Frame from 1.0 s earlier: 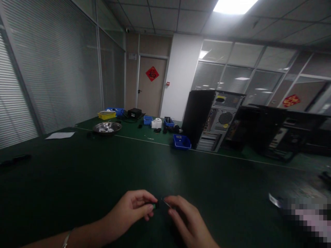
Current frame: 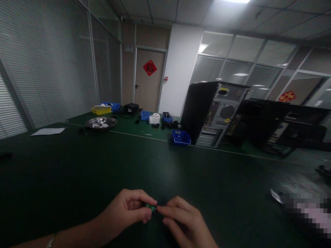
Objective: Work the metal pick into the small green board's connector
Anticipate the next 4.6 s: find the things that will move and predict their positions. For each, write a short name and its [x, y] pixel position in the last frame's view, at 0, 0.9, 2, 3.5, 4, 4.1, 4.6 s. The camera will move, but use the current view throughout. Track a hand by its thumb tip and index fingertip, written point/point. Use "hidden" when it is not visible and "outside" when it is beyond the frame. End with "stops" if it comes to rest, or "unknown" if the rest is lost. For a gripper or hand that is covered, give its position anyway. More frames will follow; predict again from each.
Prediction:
metal pick with dark handle: [164, 215] [165, 210] [165, 211] [163, 212] [166, 209] stops
small green circuit board: [151, 207] [152, 201] [150, 203] [151, 206] [152, 207] [153, 215] hidden
left hand: [154, 215]/[157, 206] [152, 210]/[152, 198] [149, 205]/[158, 200] [151, 209]/[157, 206] [151, 206]/[156, 207] [152, 216]/[158, 219] [153, 227]/[163, 224]
right hand: [165, 219]/[154, 213] [166, 216]/[156, 208] [167, 217]/[157, 210] [167, 221]/[157, 213] [169, 216]/[159, 210] [170, 212]/[161, 208] [167, 215]/[159, 211]

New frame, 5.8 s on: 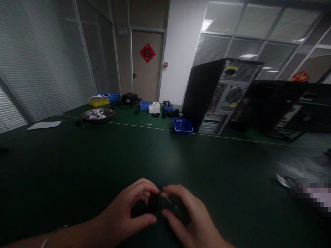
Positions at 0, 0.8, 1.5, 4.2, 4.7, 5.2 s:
metal pick with dark handle: [171, 203] [164, 207] [168, 205] hidden hidden hidden
small green circuit board: [161, 205] [158, 209] [155, 198] [151, 200] [152, 197] [153, 192]
small black plastic housing: [154, 203] [153, 208] [153, 196] hidden hidden hidden
left hand: [153, 221]/[161, 195] [157, 229]/[161, 199] [154, 203]/[156, 186] [151, 203]/[152, 195] [150, 194]/[154, 193] [154, 202]/[160, 184]
right hand: [167, 214]/[162, 197] [163, 218]/[155, 194] [166, 214]/[157, 195] unknown

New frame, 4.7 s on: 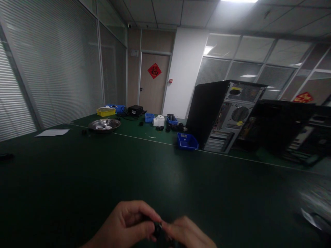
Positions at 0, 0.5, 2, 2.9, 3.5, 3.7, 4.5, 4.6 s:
metal pick with dark handle: hidden hidden [175, 233] [178, 229] [173, 240] [172, 244] [177, 244] [177, 244]
small green circuit board: [157, 228] [159, 222] [156, 220] [163, 240] outside outside [167, 247] [167, 247]
small black plastic housing: hidden hidden hidden outside outside [155, 242] [159, 247] [159, 247]
left hand: [155, 224]/[159, 223] [160, 236]/[166, 211] [159, 230]/[162, 222] outside outside/[166, 243] outside/[168, 232] outside/[168, 238] outside/[168, 239]

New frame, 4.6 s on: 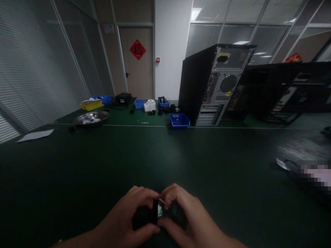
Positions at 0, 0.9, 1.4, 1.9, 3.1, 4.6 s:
metal pick with dark handle: [169, 206] [170, 211] [170, 203] [169, 204] [167, 199] [165, 202]
small green circuit board: [160, 211] [155, 210] [155, 208] [154, 208] [148, 190] [148, 187]
left hand: [154, 230]/[162, 204] [152, 216]/[161, 205] [150, 216]/[161, 205] [150, 216]/[159, 205] [149, 192]/[155, 188] [149, 189]/[154, 184]
right hand: [164, 222]/[165, 213] [160, 225]/[164, 219] [164, 217]/[166, 214] [163, 217]/[164, 215] [167, 208]/[155, 197] [166, 214]/[158, 205]

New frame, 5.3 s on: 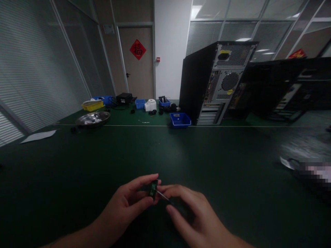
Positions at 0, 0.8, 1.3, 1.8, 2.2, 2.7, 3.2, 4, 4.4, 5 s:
metal pick with dark handle: [169, 200] [165, 202] [166, 202] [168, 202] [167, 202] [169, 197] [170, 195] [166, 213] [168, 209] [169, 211]
small green circuit board: [153, 189] [148, 187] [149, 192] [151, 193] [151, 194] [151, 195] [156, 205] [163, 220] [167, 218] [164, 218]
small black plastic housing: hidden hidden hidden hidden hidden hidden hidden [153, 227] [154, 213] [155, 195]
left hand: [156, 200]/[158, 177] [154, 197]/[150, 183] [157, 198]/[153, 189] [155, 197]/[152, 190] [155, 199]/[153, 193] [153, 195]/[155, 194] [161, 227]/[168, 231] outside/[159, 211] [155, 225]/[161, 206] [155, 209]/[159, 188]
right hand: [169, 210]/[159, 199] [167, 212]/[155, 205] [168, 212]/[156, 207] [168, 211]/[157, 205] [169, 211]/[157, 208] [171, 206]/[160, 200] [171, 202]/[161, 194] [177, 234]/[162, 216] [175, 225]/[163, 215] [173, 236]/[161, 218]

